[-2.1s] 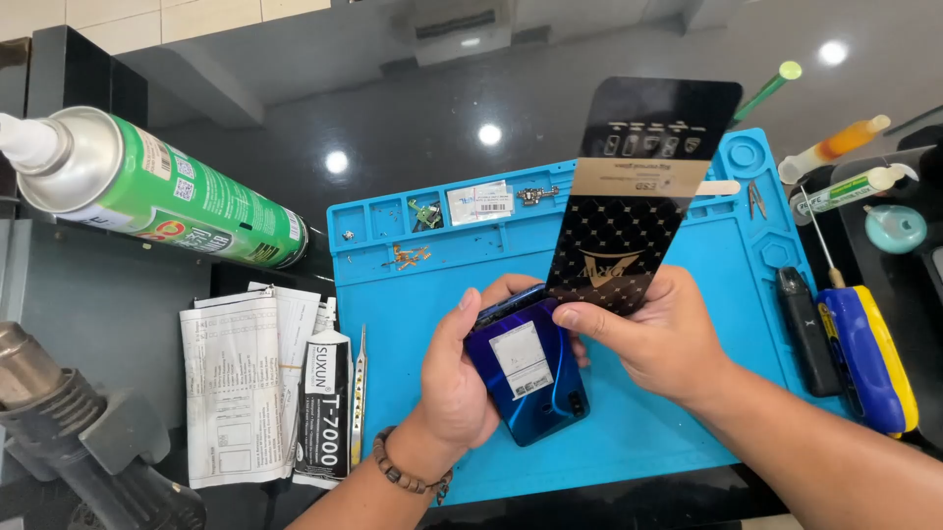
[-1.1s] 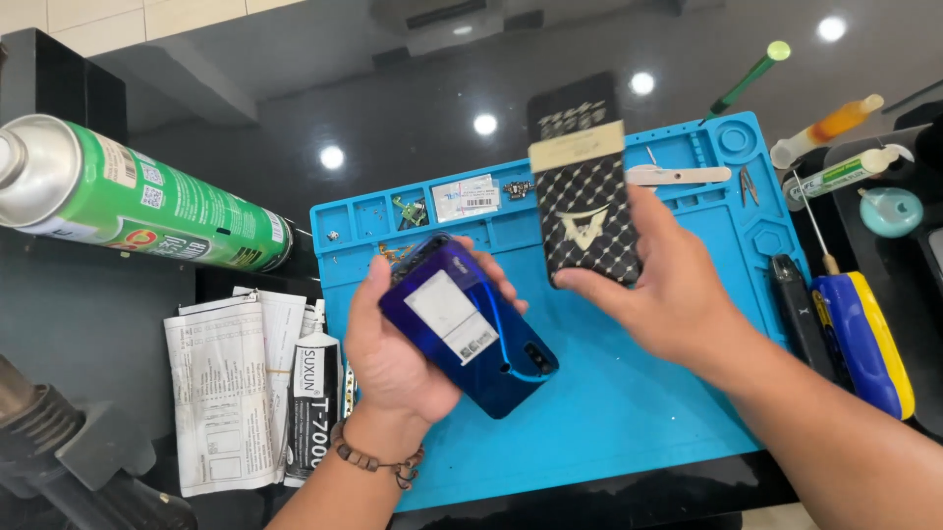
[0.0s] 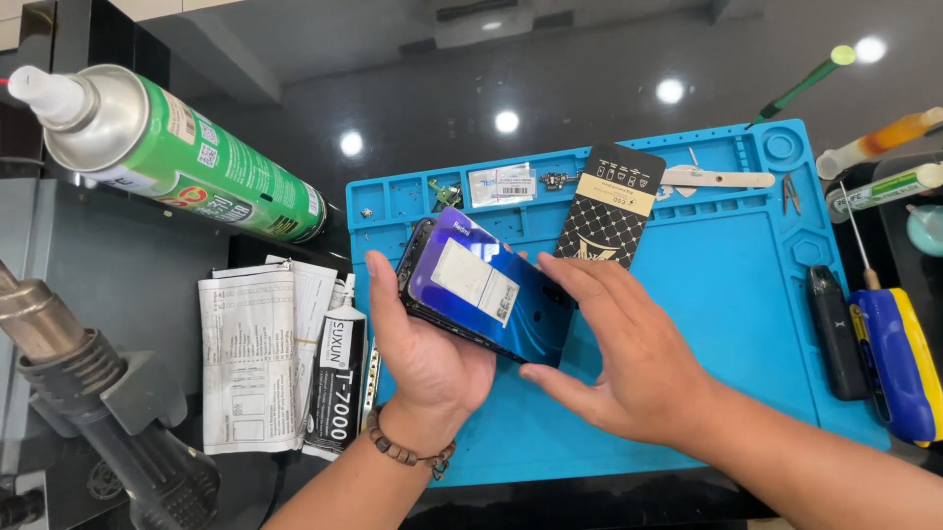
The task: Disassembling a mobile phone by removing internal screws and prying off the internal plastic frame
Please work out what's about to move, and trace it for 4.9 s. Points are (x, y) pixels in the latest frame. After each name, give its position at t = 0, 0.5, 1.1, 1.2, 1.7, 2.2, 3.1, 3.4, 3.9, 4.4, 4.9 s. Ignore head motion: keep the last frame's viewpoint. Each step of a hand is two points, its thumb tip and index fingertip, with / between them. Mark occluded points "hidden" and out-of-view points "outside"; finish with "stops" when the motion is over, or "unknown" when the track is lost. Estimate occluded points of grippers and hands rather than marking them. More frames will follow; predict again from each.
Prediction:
smartphone body: (480, 300) (472, 291) (468, 287) (467, 286) (464, 286) (445, 293) (446, 308) (449, 306) (461, 305) (484, 307) (483, 298)
blue phone back cover with black inner side: (491, 287) (524, 263) (545, 262) (551, 256) (562, 265) (619, 314) (484, 485) (475, 488) (445, 468) (468, 478) (646, 194)
left hand: (369, 258)/(469, 225) (381, 250)/(468, 215) (361, 244)/(454, 213) (356, 245)/(445, 214) (351, 255)/(437, 216) (327, 270)/(420, 222) (349, 301)/(462, 246) (355, 296)/(472, 245) (389, 279)/(484, 244) (417, 272)/(507, 244) (395, 238)/(494, 218)
right hand: (525, 374)/(544, 259) (546, 358)/(545, 250) (561, 352)/(552, 251) (561, 352)/(556, 249) (560, 361)/(570, 248) (555, 390)/(581, 266) (511, 440)/(490, 429) (511, 441)/(486, 425) (499, 423)/(476, 411) (516, 470)/(493, 394) (682, 269)/(590, 213)

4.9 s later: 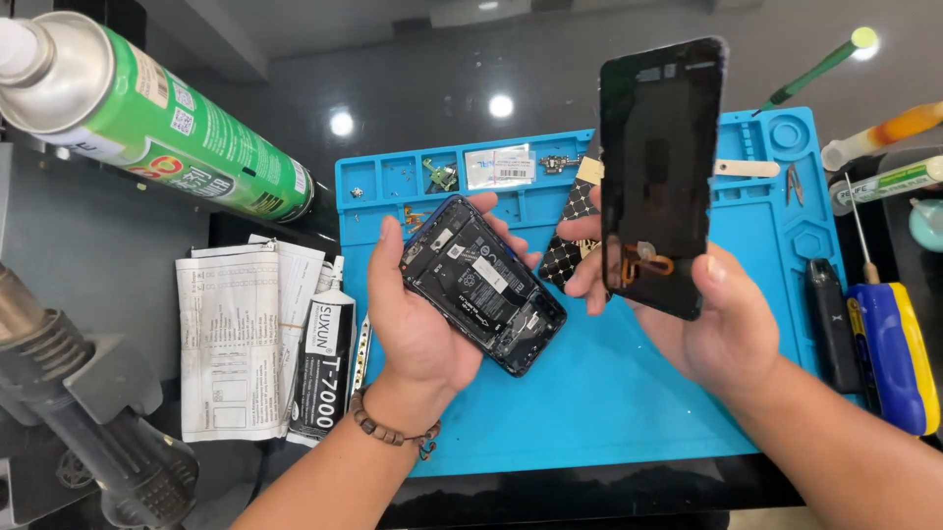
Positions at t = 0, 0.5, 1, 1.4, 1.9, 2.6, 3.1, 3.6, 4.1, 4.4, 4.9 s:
smartphone body: (480, 286) (502, 299) (479, 303) (494, 306) (489, 315) stops
blue phone back cover with black inner side: (657, 180) (625, 173) (600, 184) (576, 210) (556, 251) (507, 239) (468, 216) (345, 174) (373, 188) (372, 193) (377, 197)
blue and yellow electric rotary tool: (893, 358) (893, 358) (893, 358) (893, 358) (893, 358) (882, 346) (934, 375) (609, 330) (619, 338) (623, 333) (627, 326)
left hand: (388, 220)/(493, 202) (418, 201)/(499, 212) (487, 218)/(469, 225) (503, 241)/(477, 216) (543, 278)/(568, 255) (494, 254)/(515, 234) (462, 237)/(477, 203) (375, 197)/(338, 162) (408, 214)/(413, 264) (408, 216)/(464, 231) (409, 221)/(463, 231)
right hand: (695, 260)/(596, 199) (702, 218)/(587, 224) (641, 240)/(597, 217) (617, 257)/(589, 226) (615, 297)/(563, 269) (848, 330)/(922, 306) (941, 354)/outside (604, 297)/(563, 302) (608, 316)/(573, 316) (614, 317)/(580, 298) (614, 319)/(587, 286)

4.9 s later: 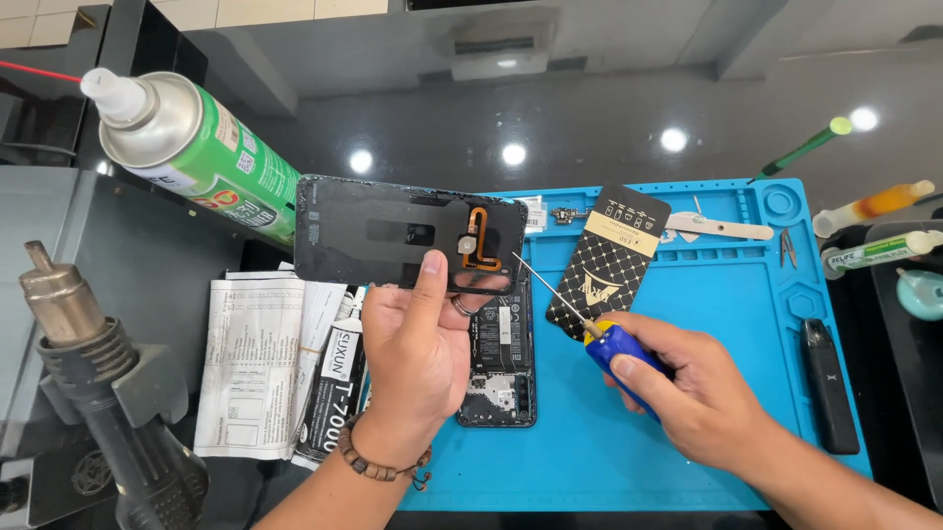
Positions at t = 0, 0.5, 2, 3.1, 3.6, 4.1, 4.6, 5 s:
blue phone back cover with black inner side: (410, 236) (417, 239) (421, 211) (455, 227) (481, 243) (499, 254) (511, 264) (521, 269)
blue and yellow electric rotary tool: (631, 370) (634, 358) (634, 361) (641, 356) (647, 349) (653, 346) (658, 341) (662, 339)
left hand: (436, 258)/(484, 270) (444, 261)/(482, 284) (433, 252)/(431, 242) (463, 266)/(463, 238) (486, 280)/(488, 234) (504, 288)/(504, 236) (514, 296)/(520, 245) (524, 304)/(529, 251)
right hand: (618, 361)/(594, 329) (619, 356)/(599, 321) (616, 368)/(604, 324) (623, 363)/(608, 320) (630, 359)/(612, 319) (635, 352)/(617, 312) (644, 346)/(623, 307) (648, 342)/(628, 302)

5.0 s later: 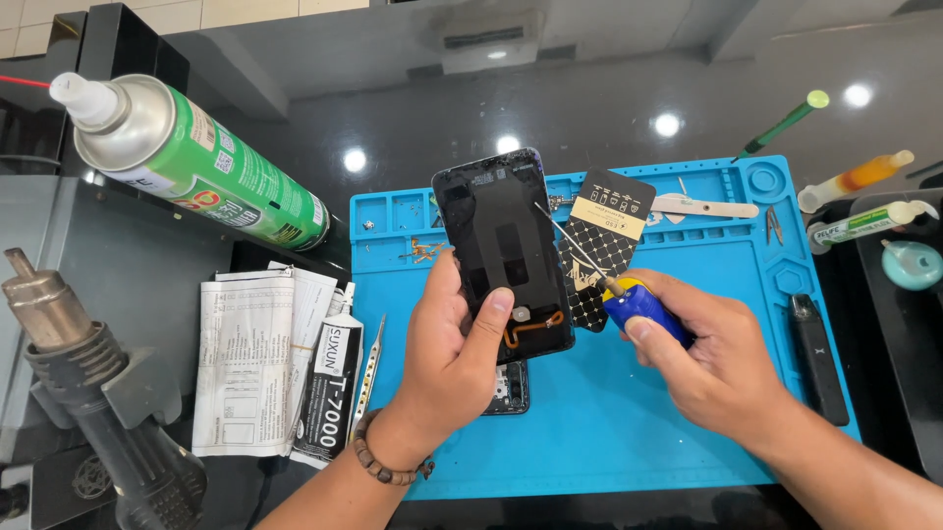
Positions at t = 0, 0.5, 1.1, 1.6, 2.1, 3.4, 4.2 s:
blue phone back cover with black inner side: (502, 256) (517, 267) (527, 274) (534, 279) (535, 282) (579, 332) (416, 261)
blue and yellow electric rotary tool: (647, 319) (653, 312) (662, 307) (669, 302) (671, 299) (699, 302) (628, 357)
left hand: (506, 290)/(510, 238) (518, 295)/(529, 264) (524, 304)/(535, 272) (528, 308)/(542, 272) (528, 308)/(542, 271) (535, 323)/(565, 289) (469, 261)/(497, 257)
right hand: (635, 324)/(615, 285) (642, 316)/(620, 280) (652, 307)/(630, 274) (658, 302)/(639, 267) (660, 299)/(642, 263) (656, 294)/(665, 244) (613, 343)/(578, 321)

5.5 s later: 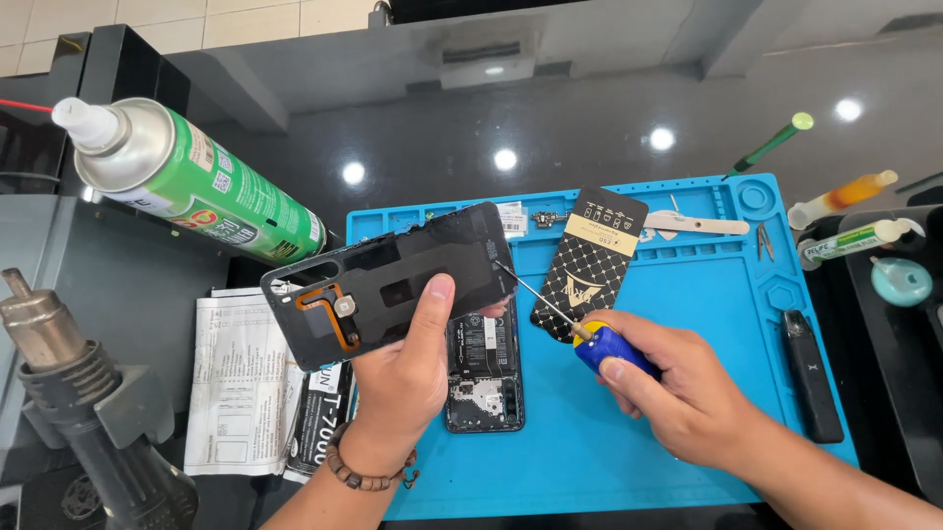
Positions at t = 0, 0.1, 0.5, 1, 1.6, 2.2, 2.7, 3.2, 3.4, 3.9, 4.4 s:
blue phone back cover with black inner side: (389, 286) (390, 285) (403, 290) (418, 299) (415, 292) (403, 252) (411, 255) (428, 261) (436, 265) (454, 275) (474, 287)
blue and yellow electric rotary tool: (619, 361) (619, 360) (622, 355) (628, 349) (640, 347) (614, 366) (617, 364) (620, 362) (621, 360) (624, 356) (629, 350)
left hand: (442, 288)/(442, 264) (445, 285)/(464, 275) (462, 297)/(445, 264) (474, 314)/(465, 283) (466, 301)/(464, 268) (418, 278)/(416, 251) (423, 279)/(420, 245) (440, 287)/(444, 275) (448, 292)/(453, 282) (464, 301)/(471, 289) (484, 313)/(490, 306)
right hand: (608, 362)/(579, 333) (608, 362)/(580, 335) (611, 358)/(580, 333) (617, 350)/(586, 324) (636, 331)/(601, 307) (599, 374)/(578, 336) (603, 374)/(580, 338) (606, 370)/(585, 328) (608, 368)/(586, 325) (609, 363)/(587, 323) (616, 357)/(593, 323)

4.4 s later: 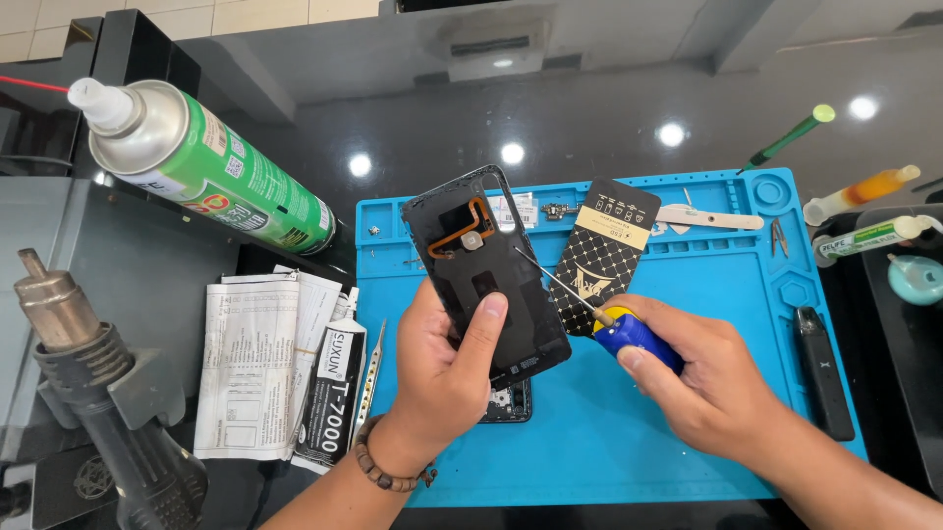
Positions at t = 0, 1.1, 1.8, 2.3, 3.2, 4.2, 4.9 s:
blue phone back cover with black inner side: (485, 277) (511, 297) (523, 306) (536, 316) (550, 326) (538, 332) (580, 280)
blue and yellow electric rotary tool: (638, 343) (644, 335) (655, 325) (662, 319) (676, 307) (663, 325) (695, 316)
left hand: (494, 302)/(500, 296) (521, 316)/(533, 293) (529, 323)/(542, 318) (543, 331)/(531, 352) (555, 347)/(555, 351) (533, 349)/(502, 367) (572, 314)/(514, 213)
right hand: (625, 350)/(602, 316) (633, 341)/(608, 302) (646, 329)/(620, 293) (654, 323)/(629, 289) (671, 305)/(640, 276) (651, 333)/(626, 295) (696, 298)/(669, 262)

